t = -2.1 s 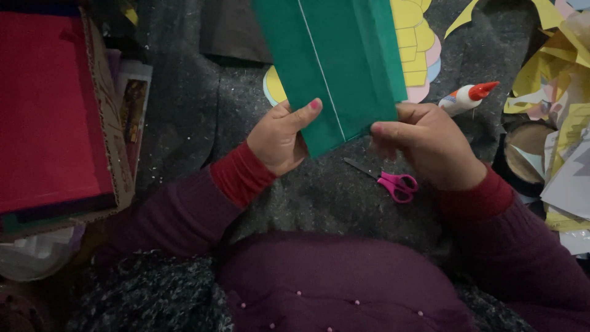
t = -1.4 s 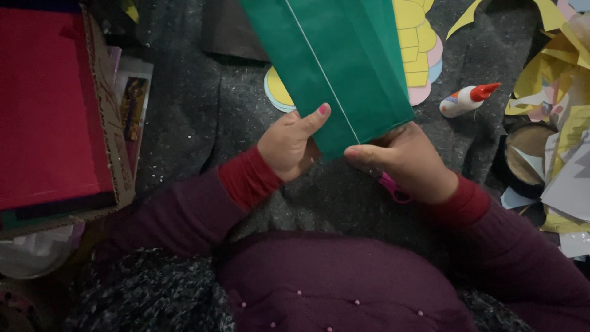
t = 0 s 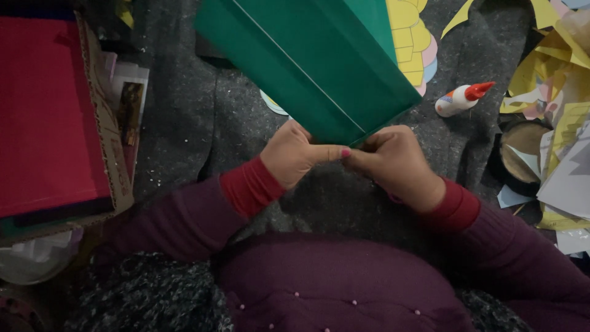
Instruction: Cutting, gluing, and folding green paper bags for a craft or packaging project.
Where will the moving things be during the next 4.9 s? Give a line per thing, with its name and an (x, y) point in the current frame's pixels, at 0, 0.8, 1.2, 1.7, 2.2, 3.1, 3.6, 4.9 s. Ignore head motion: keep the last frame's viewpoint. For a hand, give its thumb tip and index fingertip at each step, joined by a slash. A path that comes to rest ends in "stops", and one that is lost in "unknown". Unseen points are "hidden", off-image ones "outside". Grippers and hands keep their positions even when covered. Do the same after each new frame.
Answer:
green paper bag: (304, 55) (317, 55) (317, 52) (320, 52) (347, 51) (355, 47) (340, 46) outside
left hand: (355, 153)/(354, 119) (349, 153)/(349, 131) (336, 149)/(341, 135) (336, 144)/(328, 144) (332, 144)/(339, 106) (330, 132)/(340, 106) (337, 129)/(336, 104) (251, 53)/(246, 32)
right hand: (343, 154)/(353, 158) (365, 139)/(373, 140) (419, 109)/(406, 124) (420, 99)/(396, 115) (398, 112)/(387, 118) (396, 107)/(385, 112) (362, 135)/(362, 125) (383, 104)/(373, 98)

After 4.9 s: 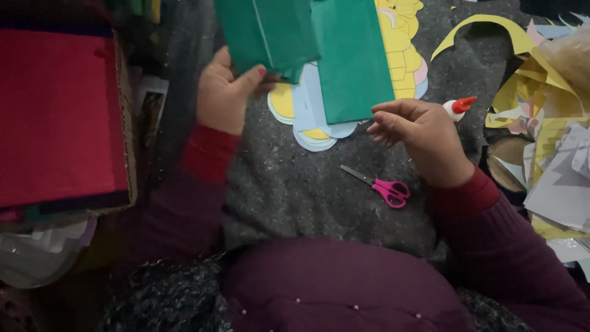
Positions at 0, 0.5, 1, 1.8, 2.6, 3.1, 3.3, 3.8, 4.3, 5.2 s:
green paper bag: (267, 23) (245, 32) stops
green paper bag: (352, 57) (352, 57) (351, 54) (360, 69) (360, 71) (368, 74) (366, 88) (358, 82) (336, 104) (303, 115)
left hand: (261, 69)/(257, 51) (221, 56)/(160, 31) (330, 132)/(339, 101) (337, 153)/(344, 89) (324, 106)/(338, 95) (333, 111)/(345, 102) (322, 100)/(335, 92) (321, 108)/(334, 107) (348, 141)/(349, 138) (353, 120)/(365, 112)
right hand: (382, 117)/(372, 113) (394, 98)/(388, 107) (383, 114)/(390, 95) (400, 103)/(402, 80) (407, 115)/(385, 88) (410, 105)/(395, 93) (416, 110)/(404, 101) (408, 113)/(402, 111) (396, 138)/(409, 126) (451, 138)/(476, 118)

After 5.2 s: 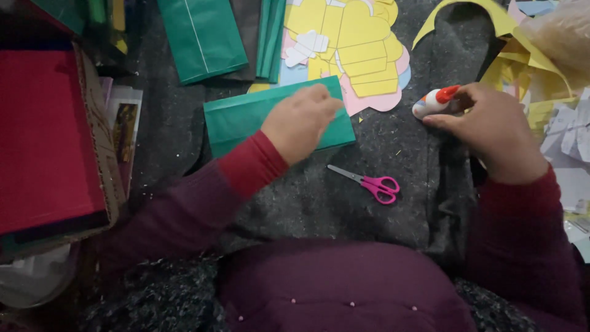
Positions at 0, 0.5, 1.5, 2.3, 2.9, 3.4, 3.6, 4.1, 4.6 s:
white glue bottle with red cap: (432, 103) (422, 98) (396, 101) (382, 114) (383, 114) (384, 101) (391, 82) (393, 72) (387, 74)
left hand: (327, 116)/(338, 107) (328, 127)/(349, 121) (341, 151)/(335, 134) (337, 152)/(330, 147) (341, 153)/(327, 153) (341, 156)/(330, 152) (333, 160)/(335, 147) (334, 157)/(330, 148) (329, 154)/(325, 146)
right hand: (430, 125)/(454, 101) (413, 114)/(434, 98) (390, 124)/(391, 101) (372, 133)/(375, 125) (361, 132)/(374, 126) (358, 117)/(373, 107) (378, 102)/(380, 96) (369, 90)/(374, 90) (360, 96)/(365, 85)

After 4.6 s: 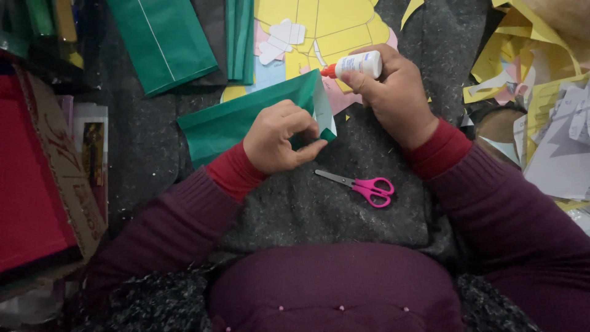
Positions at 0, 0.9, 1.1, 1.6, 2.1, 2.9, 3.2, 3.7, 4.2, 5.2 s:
white glue bottle with red cap: (355, 65) (353, 69) (352, 68) (352, 68) (355, 76) (356, 89) (357, 89) (359, 104) (359, 109) (361, 114)
right hand: (346, 79)/(351, 66) (345, 82)/(350, 70) (344, 81)/(350, 68) (344, 82)/(349, 71) (348, 87)/(352, 81) (350, 98)/(354, 93) (351, 98)/(357, 94) (345, 112)/(361, 107) (345, 119)/(360, 113) (354, 131)/(353, 120)

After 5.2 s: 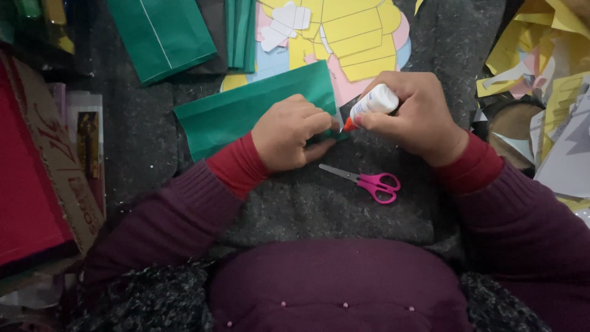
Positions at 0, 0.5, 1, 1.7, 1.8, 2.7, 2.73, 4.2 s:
white glue bottle with red cap: (372, 105) (383, 96) (372, 98) (381, 71) (381, 65) (373, 37) (373, 36) (368, 47)
left hand: (327, 142)/(332, 130) (327, 141)/(332, 130) (328, 142)/(331, 131) (329, 143)/(328, 130) (328, 141)/(327, 130) (328, 149)/(313, 148) (328, 149)/(314, 148) (324, 142)/(318, 140)
right hand: (365, 123)/(364, 111) (374, 113)/(372, 101) (368, 109)/(364, 100) (377, 81)/(377, 77) (373, 74)/(377, 72) (366, 45)/(365, 37) (365, 45)/(365, 38) (360, 61)/(363, 52)

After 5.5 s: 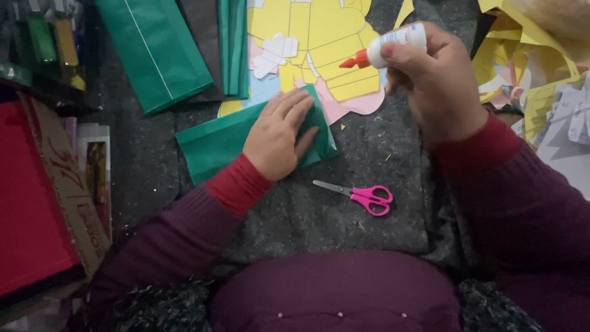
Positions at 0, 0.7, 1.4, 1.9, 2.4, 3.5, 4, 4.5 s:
green paper bag: (256, 136) (255, 136) (268, 153) (269, 151) stops
white glue bottle with red cap: (392, 47) (402, 78) (396, 87) stops
pink-handled scissors: (360, 195) (360, 195) (360, 195) (360, 195) (397, 183) (427, 136) stops
left hand: (314, 129)/(310, 96) (330, 147)/(304, 85) (336, 182)/(334, 114) (336, 186)/(340, 115) (338, 171)/(337, 110) (340, 199)/(329, 111) (344, 187)/(329, 111) (327, 177)/(308, 108)
right hand: (395, 52)/(389, 45) (401, 94)/(404, 64) (393, 105)/(413, 77) (408, 117)/(428, 95) (405, 189)/(403, 178) (331, 185)/(336, 123) (331, 188)/(336, 123) (328, 191)/(336, 124)

